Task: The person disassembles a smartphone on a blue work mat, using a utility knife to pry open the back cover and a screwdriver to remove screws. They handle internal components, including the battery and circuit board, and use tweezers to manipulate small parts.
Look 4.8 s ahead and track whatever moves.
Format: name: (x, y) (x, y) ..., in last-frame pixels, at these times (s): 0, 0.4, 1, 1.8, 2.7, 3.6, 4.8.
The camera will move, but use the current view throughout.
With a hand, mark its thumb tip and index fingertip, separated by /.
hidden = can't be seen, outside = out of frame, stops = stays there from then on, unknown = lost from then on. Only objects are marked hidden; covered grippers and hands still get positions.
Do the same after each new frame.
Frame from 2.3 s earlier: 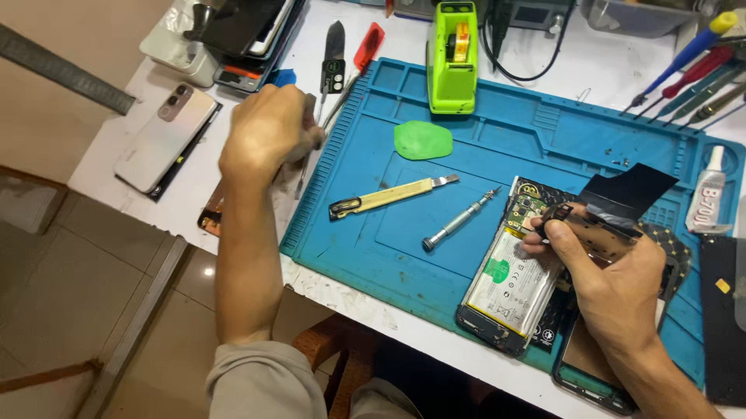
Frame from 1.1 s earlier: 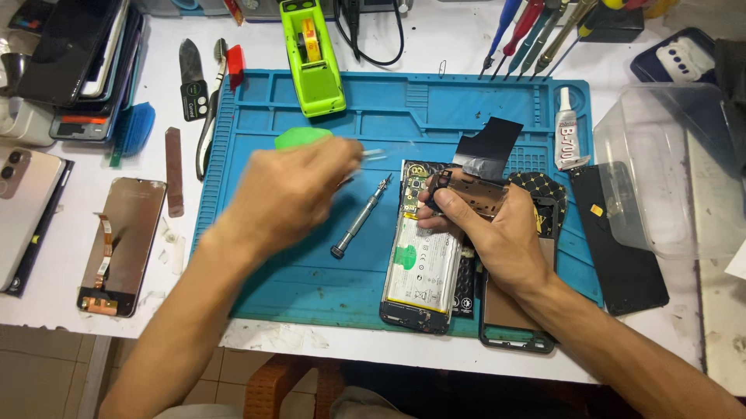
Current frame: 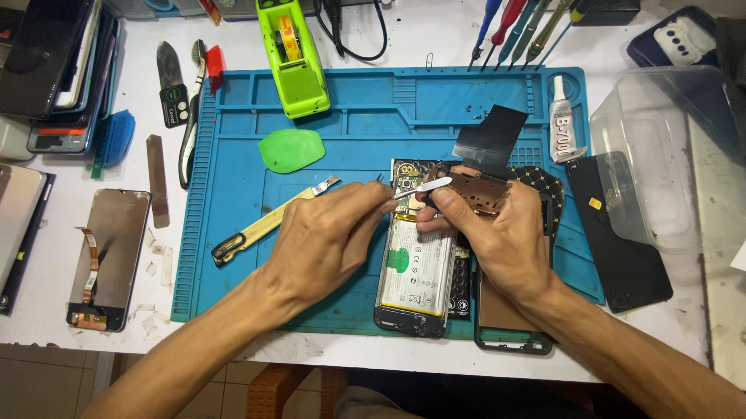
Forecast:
thin metal pry spudger: (390, 198) (393, 189) (387, 195) (380, 202) (379, 247) (344, 274) (345, 278)
black motherboard cover with graphite flap: (476, 189) (483, 181) (452, 226) (484, 204) (491, 265) (453, 247) (444, 252)
left hand: (388, 205)/(386, 209) (392, 195)/(385, 195) outside (381, 207)/(365, 209) (425, 276)/(401, 281) (414, 270)/(411, 259) (414, 275)/(413, 263)
right hand: (435, 191)/(434, 192) (442, 180)/(432, 186) (415, 241)/(412, 233) (439, 209)/(431, 196) (468, 266)/(467, 250) (438, 263)/(431, 250) (437, 265)/(437, 257)

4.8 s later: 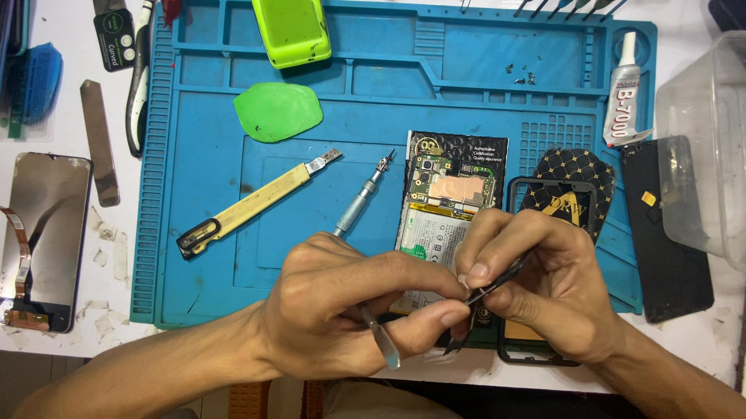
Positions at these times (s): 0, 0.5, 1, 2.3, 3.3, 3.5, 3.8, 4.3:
thin metal pry spudger: (361, 310) (363, 315) (374, 338) (391, 304) (336, 280) (343, 282) (334, 281) (343, 298)
black motherboard cover with graphite flap: (499, 279) (498, 283) (511, 295) (520, 305) (514, 309) (516, 309) (509, 314) (508, 328)
left hand: (458, 312)/(456, 293) (461, 315)/(458, 296) (453, 313)/(460, 297) (450, 320)/(424, 296) (427, 293)/(426, 263) (445, 309)/(420, 265) (434, 309)/(417, 270) (424, 306)/(427, 274)
right hand: (489, 297)/(483, 281) (486, 296)/(480, 285) (493, 311)/(491, 305) (497, 320)/(499, 315) (494, 305)/(477, 299) (500, 305)/(481, 294) (495, 317)/(473, 296) (479, 326)/(470, 303)

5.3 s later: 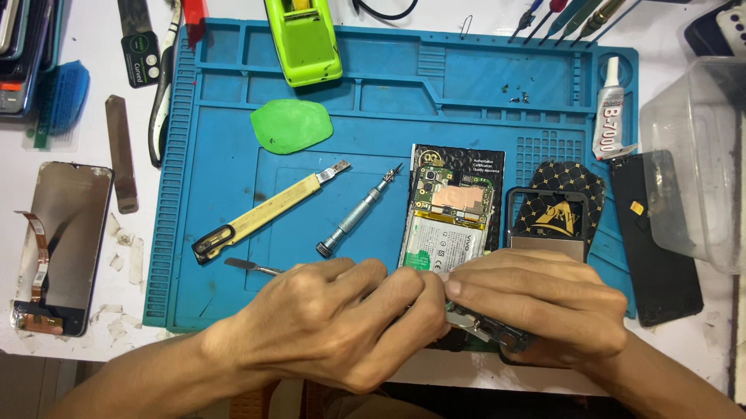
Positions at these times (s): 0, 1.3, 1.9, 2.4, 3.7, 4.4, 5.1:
thin metal pry spudger: (359, 298) (371, 273) (344, 273) (353, 274) (349, 287) (334, 279) (350, 264)
black motherboard cover with graphite flap: (495, 324) (492, 286) (498, 314) (498, 316) (490, 322) (487, 308) (485, 266)
left hand: (441, 300)/(422, 288) (444, 278)/(419, 282) (440, 302)/(427, 289) (438, 300)/(434, 287) (430, 301)/(424, 298) (430, 289)/(419, 288) (436, 267)/(445, 235)
right hand: (477, 317)/(455, 291) (477, 265)/(452, 258) (478, 295)/(460, 282) (472, 306)/(460, 291) (476, 309)/(450, 287) (461, 295)/(447, 278) (500, 246)/(461, 237)

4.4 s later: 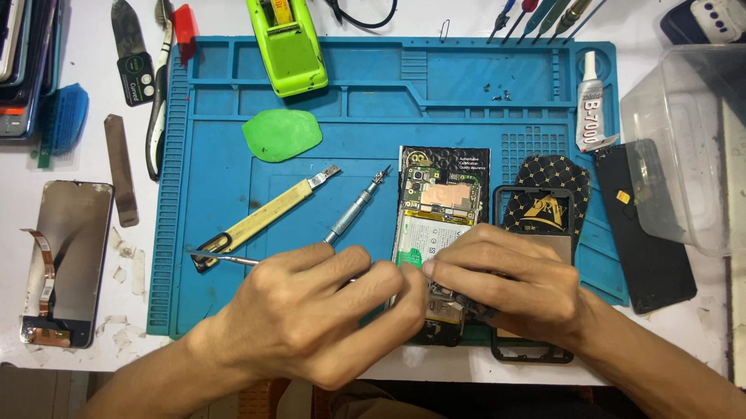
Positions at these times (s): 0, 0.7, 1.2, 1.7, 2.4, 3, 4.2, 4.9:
thin metal pry spudger: (321, 278) (337, 264) (337, 262) (350, 253) (347, 263) (348, 239) (375, 250) (373, 267)
black motherboard cover with graphite flap: (472, 300) (471, 261) (486, 248) (488, 244) (488, 242) (473, 243) (492, 236) (492, 258)
left hand: (412, 283)/(404, 284) (418, 263)/(428, 232) (423, 245)/(436, 223) (436, 246)/(423, 235) (423, 248)/(448, 214) (415, 218)/(440, 197) (405, 230)/(436, 197) (427, 269)/(432, 236)
right hand: (447, 290)/(433, 274) (485, 241)/(446, 234) (481, 240)/(451, 222) (488, 223)/(449, 214) (489, 221)/(447, 212) (475, 229)/(438, 223) (458, 252)/(464, 221) (462, 263)/(489, 234)

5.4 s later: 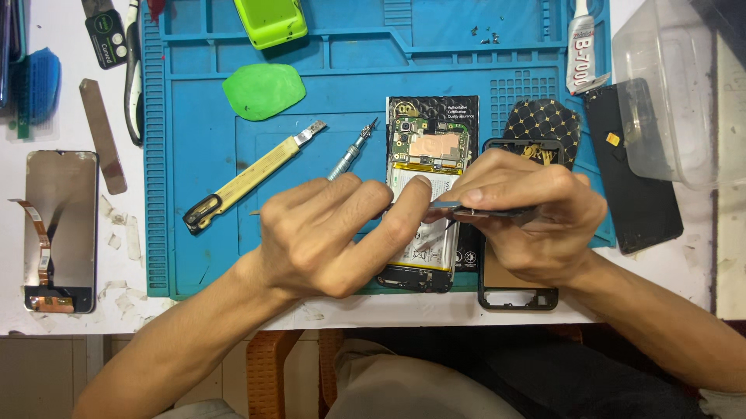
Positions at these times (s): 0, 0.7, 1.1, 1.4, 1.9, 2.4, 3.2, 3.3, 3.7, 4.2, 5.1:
thin metal pry spudger: (356, 208) (341, 225) (315, 218) (309, 205) (314, 213) (323, 220) (337, 220) (339, 222) (336, 230) (334, 228) (326, 209)
black motherboard cover with graphite flap: (490, 214) (477, 239) (464, 242) (465, 243) (464, 235) (468, 235) (471, 238) (470, 239) (478, 231) (478, 224) (484, 234)
left hand: (418, 195)/(421, 184) (411, 225)/(411, 224) (399, 213)/(391, 230) (395, 208)/(388, 227) (404, 215)/(395, 223) (407, 217)/(404, 214) (405, 224)/(399, 222) (408, 221)/(402, 226) (423, 220)/(422, 203) (408, 219)/(420, 192) (387, 172)/(394, 154)
right hand: (457, 209)/(480, 201) (455, 265)/(454, 225) (471, 237)/(434, 227) (468, 251)/(433, 231) (478, 207)/(434, 219) (465, 220)/(439, 216) (459, 231)/(443, 219) (455, 226)/(440, 220) (458, 199)/(452, 210) (487, 197)/(440, 194) (486, 224)/(456, 193)

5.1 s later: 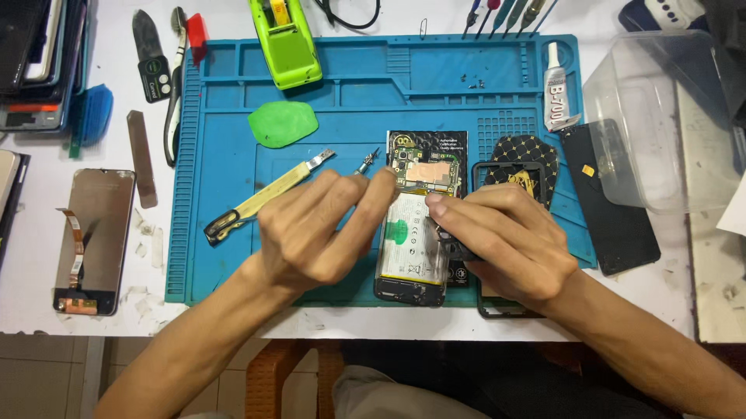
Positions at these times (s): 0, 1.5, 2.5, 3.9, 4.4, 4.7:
thin metal pry spudger: (332, 215) (309, 213) (322, 229) (348, 228) (362, 230) (369, 232)
black motherboard cover with graphite flap: (464, 242) (454, 246) (449, 239) (472, 221) stops
left hand: (382, 186)/(388, 173) (391, 214)/(380, 231) (395, 218)/(402, 206) (395, 230)/(406, 229) (407, 232)/(409, 231) (403, 225)/(405, 227)
right hand: (465, 233)/(440, 207) (466, 225)/(427, 222) (441, 218)/(427, 217) (468, 224)/(462, 222) (455, 233)/(458, 218) (451, 232)/(456, 216)

